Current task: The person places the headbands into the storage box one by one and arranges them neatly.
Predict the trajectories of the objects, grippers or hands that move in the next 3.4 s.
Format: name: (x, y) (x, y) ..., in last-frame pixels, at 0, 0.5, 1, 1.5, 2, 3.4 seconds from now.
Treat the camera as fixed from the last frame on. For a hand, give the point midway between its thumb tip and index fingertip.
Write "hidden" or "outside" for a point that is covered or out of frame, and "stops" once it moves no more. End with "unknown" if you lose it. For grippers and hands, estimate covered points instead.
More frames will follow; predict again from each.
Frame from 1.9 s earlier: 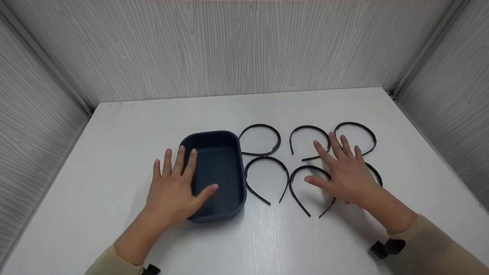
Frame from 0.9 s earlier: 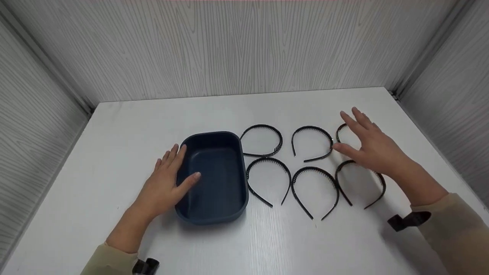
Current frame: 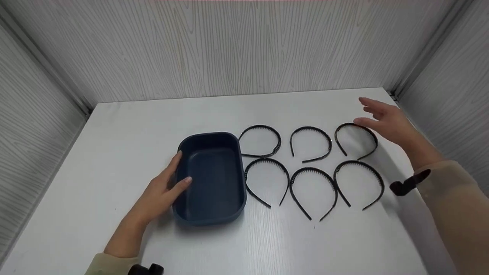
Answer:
black toothed headband: (356, 141) (356, 141) (356, 141) (356, 140) (356, 139) (326, 124)
right hand: (354, 107) (345, 111) (338, 118) (338, 121) (338, 121) (310, 103)

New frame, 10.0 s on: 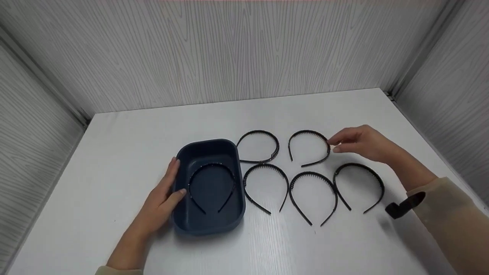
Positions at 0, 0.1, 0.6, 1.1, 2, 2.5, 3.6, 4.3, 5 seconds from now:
black toothed headband: (358, 187) (358, 187) (358, 187) (358, 187) (359, 186) (360, 185) (360, 182) (359, 177) (346, 160)

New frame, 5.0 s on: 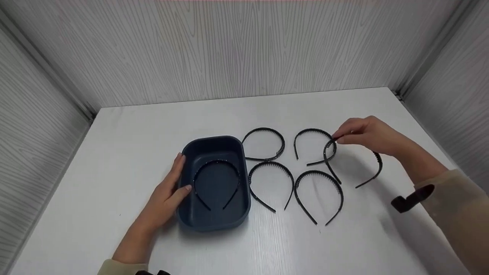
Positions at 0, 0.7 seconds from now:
black toothed headband: (353, 160) (317, 144)
right hand: (333, 136) (299, 120)

